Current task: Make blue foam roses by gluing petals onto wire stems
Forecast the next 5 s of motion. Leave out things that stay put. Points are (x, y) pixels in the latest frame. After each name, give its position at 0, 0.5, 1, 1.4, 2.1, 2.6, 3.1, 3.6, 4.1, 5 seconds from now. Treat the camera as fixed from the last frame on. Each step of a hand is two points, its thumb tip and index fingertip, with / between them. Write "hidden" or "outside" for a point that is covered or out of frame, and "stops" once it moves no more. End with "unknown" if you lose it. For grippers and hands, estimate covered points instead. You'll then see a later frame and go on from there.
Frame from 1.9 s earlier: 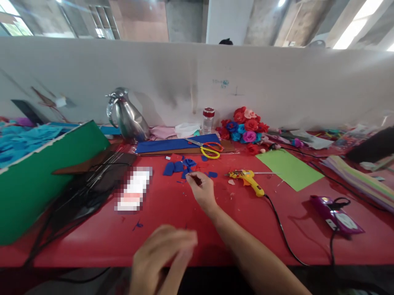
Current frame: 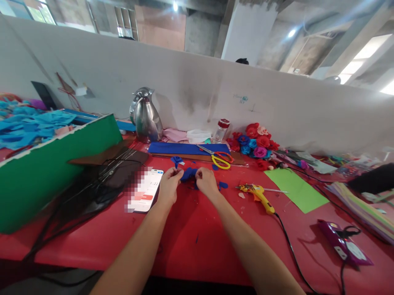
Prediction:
blue foam rose on wire stem: (177, 161) (183, 166) (174, 165) (172, 165) (175, 166) (178, 168) (176, 168) (177, 168) (186, 174) (202, 184)
blue foam petal: (190, 174) (194, 175) (189, 170) (188, 169) (195, 175) (196, 178) (196, 177) (195, 178) (200, 180) (207, 208)
yellow hot glue gun: (258, 193) (258, 193) (258, 193) (258, 193) (258, 193) (258, 193) (258, 193) (258, 193) (258, 193) (261, 183)
left hand: (187, 170)/(181, 174) (201, 182)/(198, 176) (196, 174)/(185, 176) (193, 172)/(184, 177) (198, 176)/(193, 175) (199, 183)/(195, 174) (198, 180)/(192, 176) (196, 181)/(191, 176) unknown
right hand: (197, 178)/(196, 178) (199, 179)/(200, 181) (201, 176)/(203, 178) (208, 171)/(210, 175) (201, 175)/(200, 178) (199, 181)/(199, 181) (199, 181)/(200, 182) (201, 178)/(201, 175) (200, 179)/(201, 179) (258, 199)/(253, 191)

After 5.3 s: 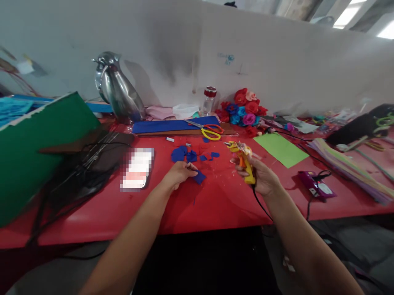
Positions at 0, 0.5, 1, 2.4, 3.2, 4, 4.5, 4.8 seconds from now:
blue foam rose on wire stem: (191, 157) (191, 156) (192, 157) (191, 157) (190, 150) (184, 142) (198, 135) (198, 140)
blue foam petal: (199, 178) (198, 177) (199, 177) (200, 176) (198, 164) (202, 144) (211, 138) (211, 138)
yellow hot glue gun: (244, 156) (241, 172) (226, 179) (226, 174) (250, 150) (248, 153) stops
left hand: (199, 175)/(197, 172) (198, 174)/(197, 171) (197, 173)/(198, 172) (195, 177)/(197, 172) (196, 166)/(196, 161) (188, 151)/(187, 152) (204, 142)/(198, 146) (203, 147)/(199, 150)
right hand: (243, 157)/(236, 156) (234, 181)/(234, 185) (220, 188)/(217, 187) (220, 180)/(219, 181) (243, 149)/(249, 159) (205, 143)/(202, 144) (217, 136)/(214, 138) (216, 137)/(214, 139)

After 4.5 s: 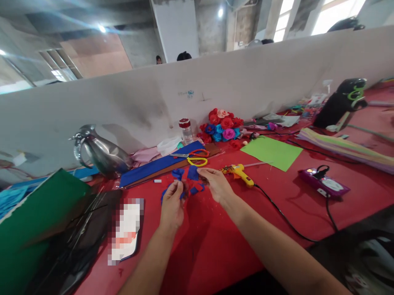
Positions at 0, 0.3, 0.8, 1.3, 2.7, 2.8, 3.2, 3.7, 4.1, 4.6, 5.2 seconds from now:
blue foam rose on wire stem: (178, 175) (181, 179) (181, 180) (181, 182) (181, 183) (180, 183) (180, 182) (181, 181) (182, 181) stops
blue foam petal: (193, 173) (192, 173) (190, 177) (189, 178) (186, 180) (187, 180) (187, 180) (187, 179) (189, 180) (190, 182) hidden
left hand: (185, 182)/(183, 185) (187, 185)/(186, 188) (190, 186)/(188, 186) stops
right hand: (197, 170)/(196, 171) (195, 171)/(196, 173) (193, 175)/(193, 176) (192, 176)/(191, 177) (188, 187)/(186, 184) (187, 187)/(186, 185) (185, 189)/(184, 184) (187, 187)/(184, 185) (187, 188)/(185, 186) stops

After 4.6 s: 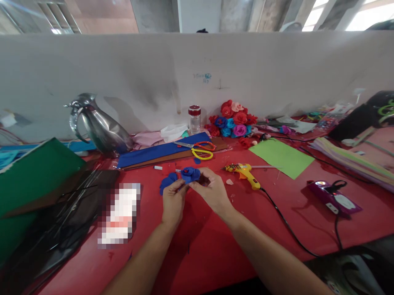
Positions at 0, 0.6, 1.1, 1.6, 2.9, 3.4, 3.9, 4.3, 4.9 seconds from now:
right hand: (190, 183)/(190, 178) (189, 182)/(189, 180) (195, 176)/(195, 179) (196, 174)/(197, 180) (194, 182)/(195, 181) (188, 183)/(191, 180) (187, 183)/(191, 176) (187, 184)/(190, 186) (189, 182)/(192, 175)

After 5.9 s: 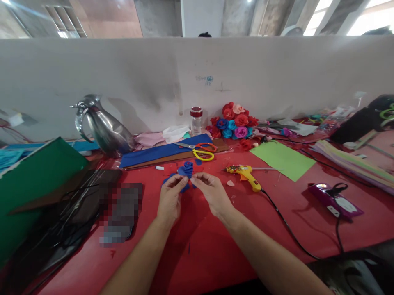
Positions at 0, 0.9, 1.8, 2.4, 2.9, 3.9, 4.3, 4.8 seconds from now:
blue foam rose on wire stem: (187, 170) (186, 171) (186, 171) (184, 173) (184, 172) (184, 176) (184, 174) (197, 179)
left hand: (190, 179)/(184, 178) (187, 178)/(185, 175) (189, 179)/(186, 176) (192, 181)/(189, 176) (192, 181)/(190, 176) (193, 184)/(190, 179) (192, 184)/(188, 181) (193, 184)/(197, 184)
right hand: (191, 179)/(191, 179) (191, 181)/(189, 182) (192, 180)/(190, 181) (191, 183)/(188, 184) (191, 182)/(190, 184) (188, 183)/(190, 184) (188, 185)/(190, 185) (202, 168)/(198, 174)

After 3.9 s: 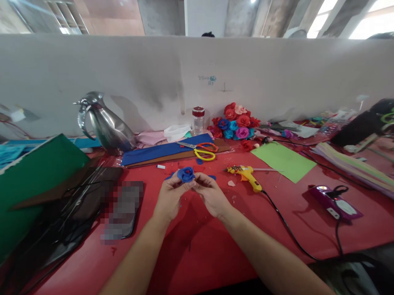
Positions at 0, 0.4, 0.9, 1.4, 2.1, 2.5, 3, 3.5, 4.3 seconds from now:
blue foam rose on wire stem: (186, 175) (187, 173) (199, 179) (204, 187) (187, 176) (188, 172) (191, 175) stops
left hand: (195, 183)/(192, 178) (194, 183)/(190, 180) (195, 183)/(200, 183) (196, 189)/(200, 193) (192, 182)/(193, 177) (193, 178)/(190, 177) (193, 180)/(191, 177) (193, 181)/(192, 177) (189, 179)/(187, 178)
right hand: (190, 182)/(192, 183) (190, 184)/(192, 184) (204, 168)/(200, 174) (200, 177)/(202, 183) (206, 165)/(198, 177) (193, 183)/(194, 180) (196, 183)/(199, 184) (200, 178)/(202, 181) (195, 180)/(199, 187)

